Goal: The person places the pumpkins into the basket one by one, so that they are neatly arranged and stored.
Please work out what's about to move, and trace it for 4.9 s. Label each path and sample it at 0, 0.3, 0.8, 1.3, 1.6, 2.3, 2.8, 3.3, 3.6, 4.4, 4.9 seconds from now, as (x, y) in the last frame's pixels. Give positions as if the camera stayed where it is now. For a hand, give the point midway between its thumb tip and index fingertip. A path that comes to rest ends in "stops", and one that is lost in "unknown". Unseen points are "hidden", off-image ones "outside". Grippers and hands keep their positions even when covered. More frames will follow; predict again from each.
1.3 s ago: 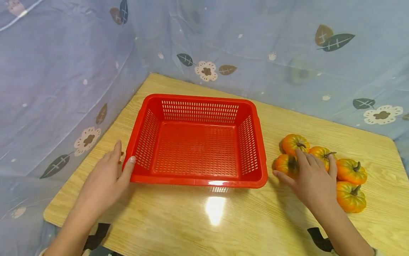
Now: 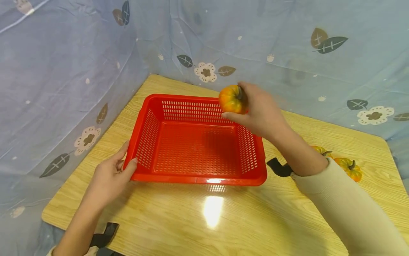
small orange pumpkin: (233, 100) (194, 101) (174, 116) (166, 125) stops
small orange pumpkin: (291, 142) (291, 142) (291, 142) (291, 142) (291, 142) (291, 142) (291, 142) (291, 142) (285, 141) (287, 139) (286, 123)
right hand: (231, 102) (191, 105) (172, 116) (165, 127) (165, 128) (175, 114) (272, 73) (304, 115) (298, 123) (289, 134) (287, 121)

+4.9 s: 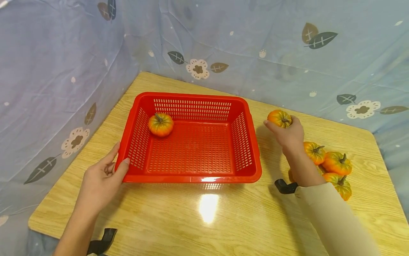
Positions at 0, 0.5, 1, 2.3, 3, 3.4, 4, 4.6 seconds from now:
small orange pumpkin: (279, 120) (268, 90) (235, 79) (187, 110) (183, 124) (183, 124) (184, 124) (186, 127)
right hand: (280, 117) (266, 87) (232, 77) (185, 109) (182, 127) (183, 129) (184, 125) (210, 76)

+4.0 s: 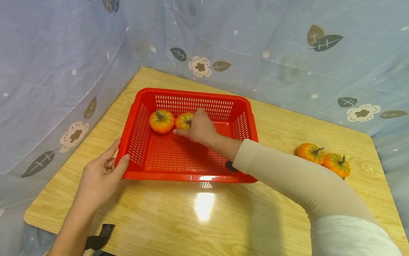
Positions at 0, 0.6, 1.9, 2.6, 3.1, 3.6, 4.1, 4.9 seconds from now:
small orange pumpkin: (306, 183) (306, 183) (306, 183) (306, 183) (307, 181) (299, 180) (295, 170) (267, 112)
right hand: (186, 123) (215, 74) (310, 136) (314, 159) (311, 165) (298, 174) (293, 165) (265, 107)

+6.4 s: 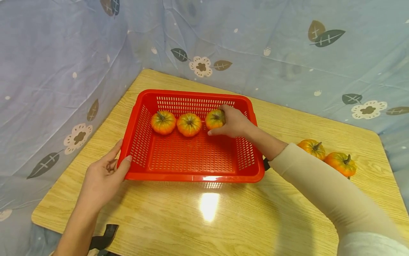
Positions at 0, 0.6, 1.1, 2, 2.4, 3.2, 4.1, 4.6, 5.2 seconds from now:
small orange pumpkin: (311, 149) (311, 149) (311, 149) (311, 149) (311, 149) (311, 149) (308, 150) (307, 149) (298, 127)
right hand: (214, 121) (214, 127) (216, 131) (235, 102) (288, 95) (319, 135) (312, 147) (312, 146) (303, 123)

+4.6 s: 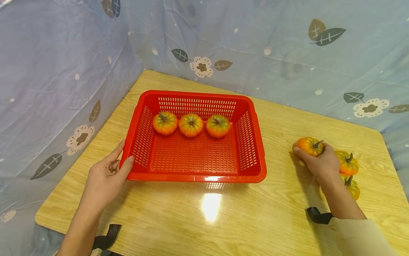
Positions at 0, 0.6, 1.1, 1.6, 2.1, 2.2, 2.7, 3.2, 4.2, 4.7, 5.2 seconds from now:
small orange pumpkin: (309, 148) (301, 125) (276, 97) (222, 87) (171, 121) (168, 128) (159, 147) (158, 155) stops
right hand: (315, 145) (305, 122) (275, 94) (218, 86) (168, 120) (164, 129) (155, 148) (155, 155) (156, 155) (155, 149) (173, 112)

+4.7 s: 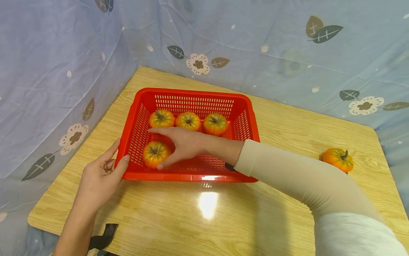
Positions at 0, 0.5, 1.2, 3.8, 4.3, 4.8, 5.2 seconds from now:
small orange pumpkin: (342, 180) (342, 180) (342, 180) hidden (312, 145) (255, 99) (197, 104)
right hand: (152, 149) (170, 110) (291, 94) unknown

